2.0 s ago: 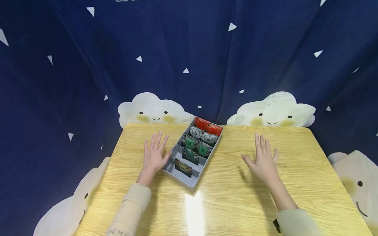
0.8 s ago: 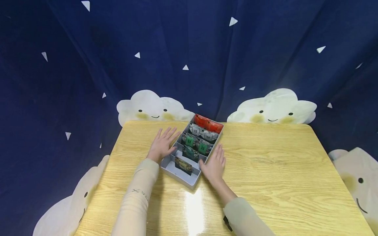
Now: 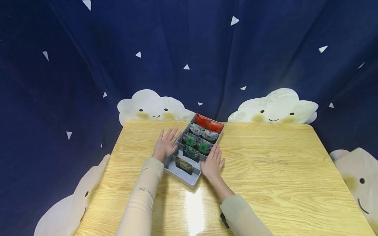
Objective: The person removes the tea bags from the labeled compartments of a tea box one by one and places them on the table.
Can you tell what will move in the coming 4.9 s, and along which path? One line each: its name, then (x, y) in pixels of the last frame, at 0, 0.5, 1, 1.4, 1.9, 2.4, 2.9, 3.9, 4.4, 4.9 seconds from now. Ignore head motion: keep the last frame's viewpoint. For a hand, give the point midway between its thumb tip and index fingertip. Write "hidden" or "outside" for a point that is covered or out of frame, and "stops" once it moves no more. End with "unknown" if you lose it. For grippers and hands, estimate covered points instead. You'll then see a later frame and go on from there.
gray compartment tea box: (193, 151) (191, 153) (189, 155) (188, 158) (188, 161) (188, 166) (188, 171) (188, 175) stops
yellow-label tea bag: (184, 166) (184, 169) (184, 173) (185, 177) (185, 183) (185, 188) (185, 193) (184, 198) stops
teal-label tea bag: (191, 153) (190, 156) (188, 159) (188, 162) (187, 167) (187, 171) (187, 176) (185, 179) stops
green-label tea bag: (204, 147) (202, 149) (200, 150) (198, 153) (197, 157) (196, 160) (196, 164) (197, 167) stops
green-label tea bag: (190, 141) (187, 144) (185, 146) (182, 150) (182, 154) (181, 159) (180, 162) (181, 167) stops
left hand: (181, 138) (179, 141) (175, 146) (173, 151) (172, 155) (171, 161) (171, 164) (171, 169) unknown
right hand: (212, 152) (211, 153) (209, 154) (208, 155) (208, 159) (208, 163) (208, 167) (209, 172) (202, 169) (186, 189)

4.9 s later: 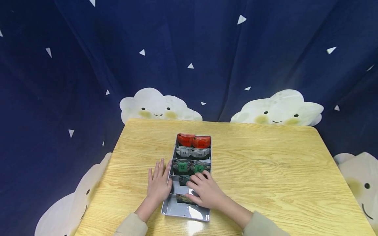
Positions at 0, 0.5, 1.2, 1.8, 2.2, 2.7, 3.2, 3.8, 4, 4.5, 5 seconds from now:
yellow-label tea bag: (185, 199) (185, 199) (185, 200) (191, 188) (211, 168) (227, 161) (221, 161) (220, 163) stops
right hand: (188, 190) (186, 195) (187, 195) (195, 184) (215, 162) (228, 155) (222, 152) (220, 154) (219, 154) (219, 150) (213, 144)

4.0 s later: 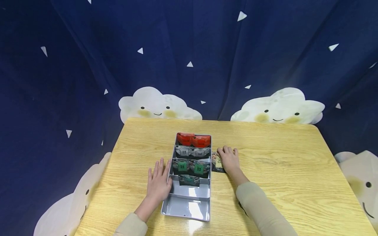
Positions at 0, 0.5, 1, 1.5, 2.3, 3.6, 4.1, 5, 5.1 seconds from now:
teal-label tea bag: (189, 180) (189, 180) (189, 180) (189, 180) (187, 180) (200, 166) (223, 156) (240, 165) (240, 165)
right hand: (219, 153) (219, 150) (213, 143) (190, 166) (188, 175) (202, 160) (227, 151) (242, 156) (241, 156)

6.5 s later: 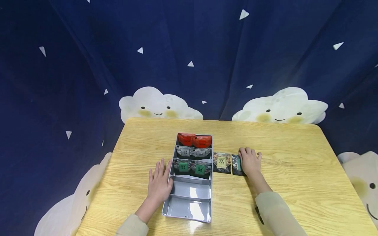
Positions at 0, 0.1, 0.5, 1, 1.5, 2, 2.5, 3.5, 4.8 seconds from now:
green-label tea bag: (200, 170) (200, 170) (200, 170) (200, 170) (199, 169) (199, 169) (199, 167) (202, 160) (267, 166)
right hand: (240, 152) (239, 151) (228, 148) (207, 157) (200, 161) (200, 161) (200, 161) (204, 156) (270, 158)

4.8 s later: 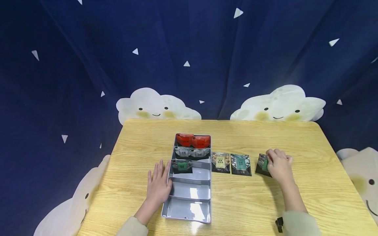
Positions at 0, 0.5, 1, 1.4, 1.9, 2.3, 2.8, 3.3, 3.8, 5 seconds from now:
green-label tea bag: (265, 165) (262, 165) (259, 166) (258, 166) (257, 166) (262, 166) stops
right hand: (269, 156) (262, 155) (260, 156) (259, 155) (259, 154) (243, 149) (208, 152) (184, 160) (180, 160) (186, 156)

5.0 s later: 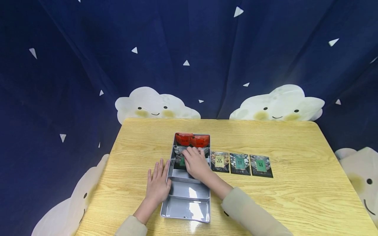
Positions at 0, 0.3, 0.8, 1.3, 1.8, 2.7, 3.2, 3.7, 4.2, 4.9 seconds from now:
green-label tea bag: (183, 161) (194, 157) (223, 155) (256, 160) (280, 165) (279, 166) (278, 167) (277, 166) (284, 168) (284, 168)
right hand: (185, 156) (194, 150) (225, 147) (261, 151) (283, 156) (280, 157) (279, 158) (280, 155) (253, 144) (205, 146)

